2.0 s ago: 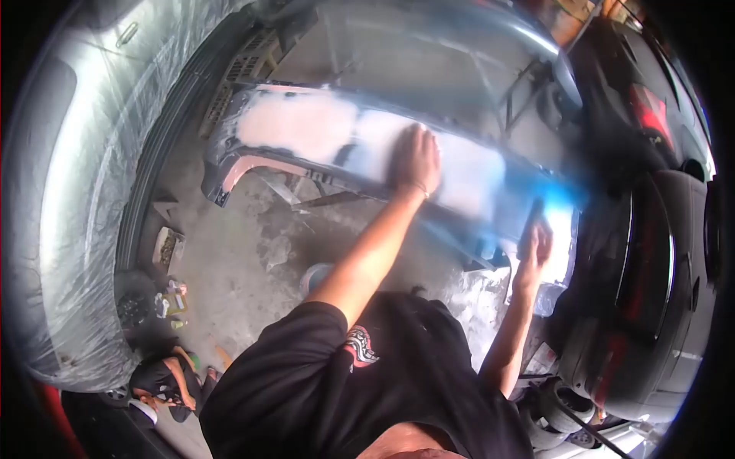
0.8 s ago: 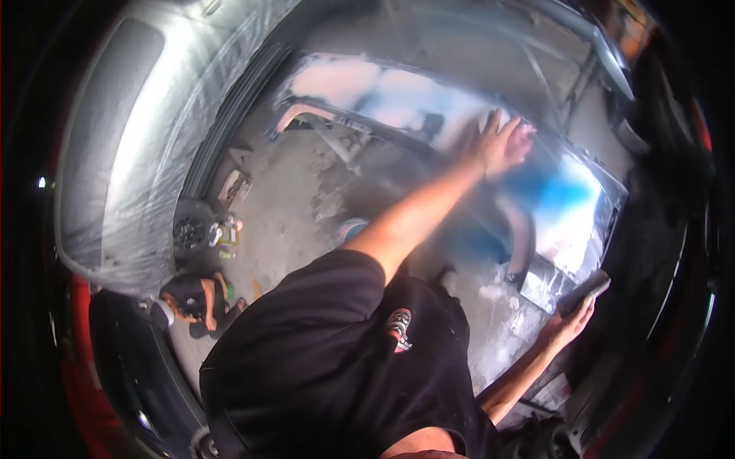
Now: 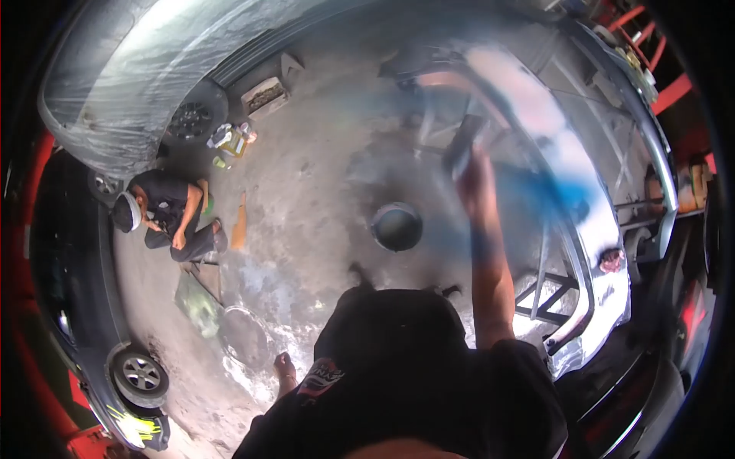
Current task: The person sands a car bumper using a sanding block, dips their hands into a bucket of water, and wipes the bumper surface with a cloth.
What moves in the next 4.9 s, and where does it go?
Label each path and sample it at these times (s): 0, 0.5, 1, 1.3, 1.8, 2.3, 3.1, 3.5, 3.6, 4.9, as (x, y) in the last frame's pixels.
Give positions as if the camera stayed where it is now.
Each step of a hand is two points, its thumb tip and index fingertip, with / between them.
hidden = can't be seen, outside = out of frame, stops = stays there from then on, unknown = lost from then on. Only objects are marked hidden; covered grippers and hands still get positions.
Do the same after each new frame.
sanding block with tan sandpaper: (462, 146) (365, 100) (329, 63) (332, 18) outside outside outside outside outside (514, 53)
left hand: (286, 350)/(285, 349) (301, 152)/(315, 156) (324, 66)/(338, 70) (321, 12)/(341, 18) outside outside outside outside outside (563, 156)/(569, 174)
right hand: (480, 146)/(464, 138) (363, 111)/(370, 81) (324, 73)/(323, 69) (331, 26)/(337, 18) outside outside outside outside outside (513, 50)/(514, 55)

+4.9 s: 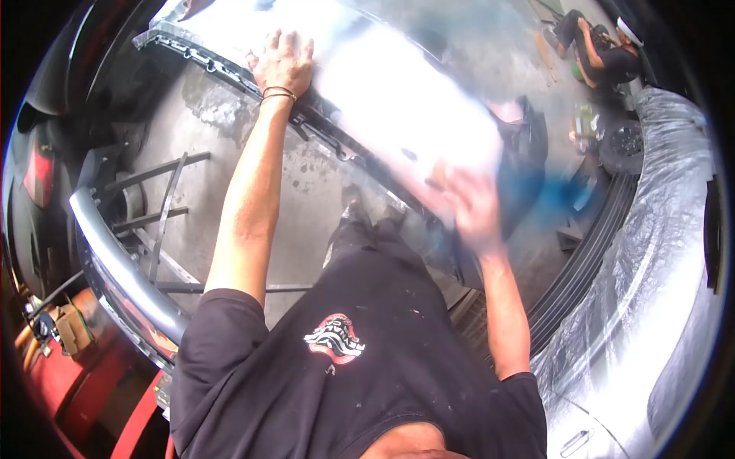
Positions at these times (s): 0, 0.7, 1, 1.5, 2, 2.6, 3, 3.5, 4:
sanding block with tan sandpaper: (448, 184) (476, 105) (485, 139) (438, 84) (368, 27) (416, 142) (311, 85) (340, 104) (349, 100)
left hand: (310, 47)/(295, 33) (309, 45)/(293, 32) (306, 40)/(297, 31) (301, 38)/(293, 30) (295, 41)/(293, 37) (278, 41)/(276, 32) (274, 46)/(272, 29) (274, 45)/(271, 23) (313, 69)/(296, 43)
right hand: (450, 192)/(449, 173) (478, 120)/(474, 105) (487, 154)/(485, 139) (441, 91)/(435, 73) (374, 46)/(370, 33) (412, 156)/(404, 135) (319, 97)/(308, 85) (347, 118)/(342, 103) (360, 114)/(355, 99)

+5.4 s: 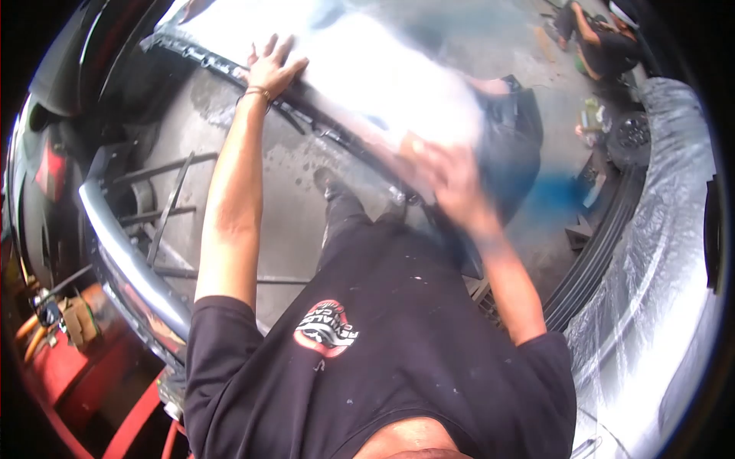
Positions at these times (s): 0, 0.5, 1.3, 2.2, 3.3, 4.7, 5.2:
sanding block with tan sandpaper: (420, 153) (451, 158) (456, 129) (441, 133) (373, 36) (237, 25) (212, 40)
left hand: (304, 63)/(293, 38) (303, 62)/(284, 38) (305, 62)/(290, 37) (306, 64)/(293, 40) (305, 60)/(290, 38) (251, 67)/(205, 38) (235, 74)/(193, 45)
right hand: (420, 171)/(417, 152) (457, 164)/(452, 145) (459, 139)/(455, 118) (441, 142)/(435, 121) (383, 56)/(375, 41) (237, 34)/(239, 23) (214, 47)/(211, 37)

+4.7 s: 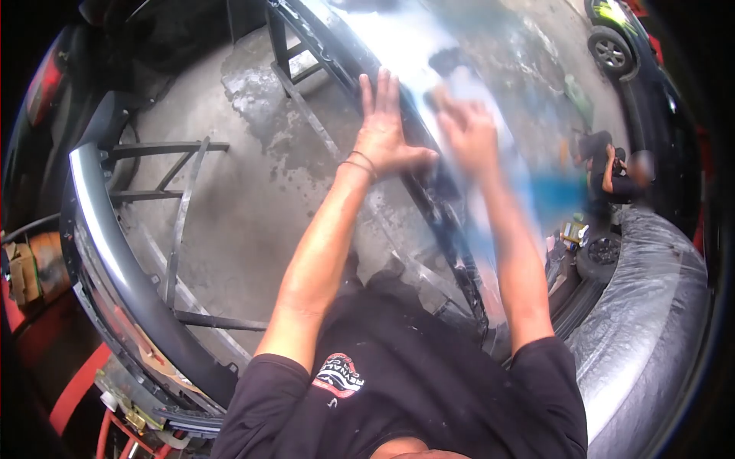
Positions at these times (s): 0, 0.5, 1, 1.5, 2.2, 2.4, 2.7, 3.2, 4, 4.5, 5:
sanding block with tan sandpaper: (446, 103) (419, 104) (404, 83) (414, 96) (460, 150) (470, 155) (496, 223) (532, 252) (535, 285) (531, 298) (536, 301)
left hand: (430, 164)/(395, 78) (409, 158)/(377, 75) (406, 157)/(370, 80) (408, 158)/(372, 82) (413, 163)/(375, 86) (414, 164)/(379, 86) (415, 158)/(380, 84) (468, 230)/(473, 168) (470, 250)/(463, 201) (481, 259)/(475, 228) (490, 271)/(481, 249)
right hand: (443, 117)/(446, 100) (419, 118)/(418, 96) (404, 96)/(403, 77) (419, 109)/(414, 93) (464, 167)/(466, 149) (467, 175)/(471, 157) (491, 236)/(497, 217) (527, 257)/(532, 244) (532, 291)/(538, 281) (525, 307)/(534, 297) (533, 308)/(538, 300)

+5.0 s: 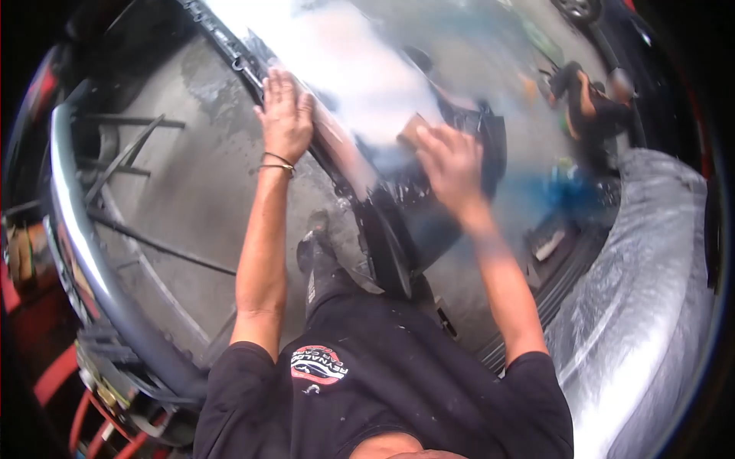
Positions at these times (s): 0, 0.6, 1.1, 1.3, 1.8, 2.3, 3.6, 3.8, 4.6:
sanding block with tan sandpaper: (418, 135) (425, 113) (403, 109) (398, 138) (364, 54) (339, 72) (293, 76) (302, 57) (332, 87)
left hand: (310, 95)/(284, 70) (390, 198)/(331, 184) (385, 192)/(319, 181) stops
right hand: (422, 151)/(419, 130) (427, 124)/(423, 100) (397, 123)/(394, 97) (399, 146)/(391, 122) (357, 61)/(355, 48) (332, 77)/(332, 64) (293, 73)/(307, 65) (300, 60)/(311, 54) (336, 91)/(340, 72)

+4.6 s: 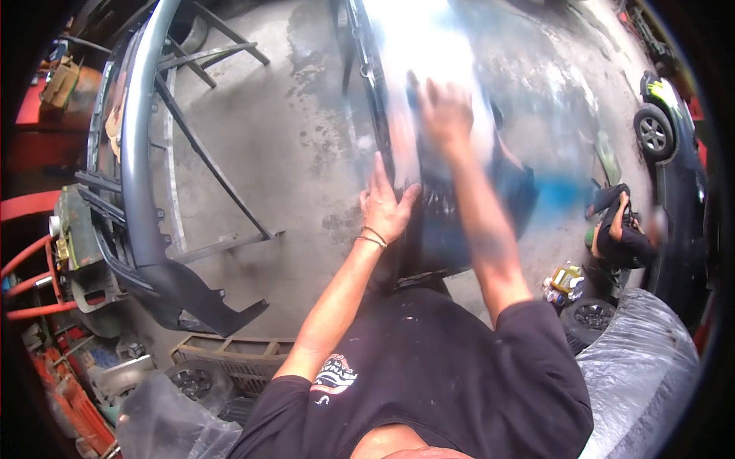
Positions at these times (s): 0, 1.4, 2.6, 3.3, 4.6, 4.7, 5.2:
sanding block with tan sandpaper: (418, 90) (481, 149) (419, 67) (423, 84) (468, 92) (491, 144) (487, 160)
left hand: (417, 187)/(373, 154) (461, 138)/(438, 98) (398, 105)/(364, 87) (399, 107)/(364, 86) (410, 146)/(380, 130) (419, 161)/(393, 147) (406, 170)/(379, 171)
right hand: (420, 93)/(430, 82) (477, 165)/(491, 148) (415, 64)/(422, 50) (424, 82)/(431, 68) (472, 100)/(470, 80) (495, 152)/(493, 131) (491, 165)/(486, 144)

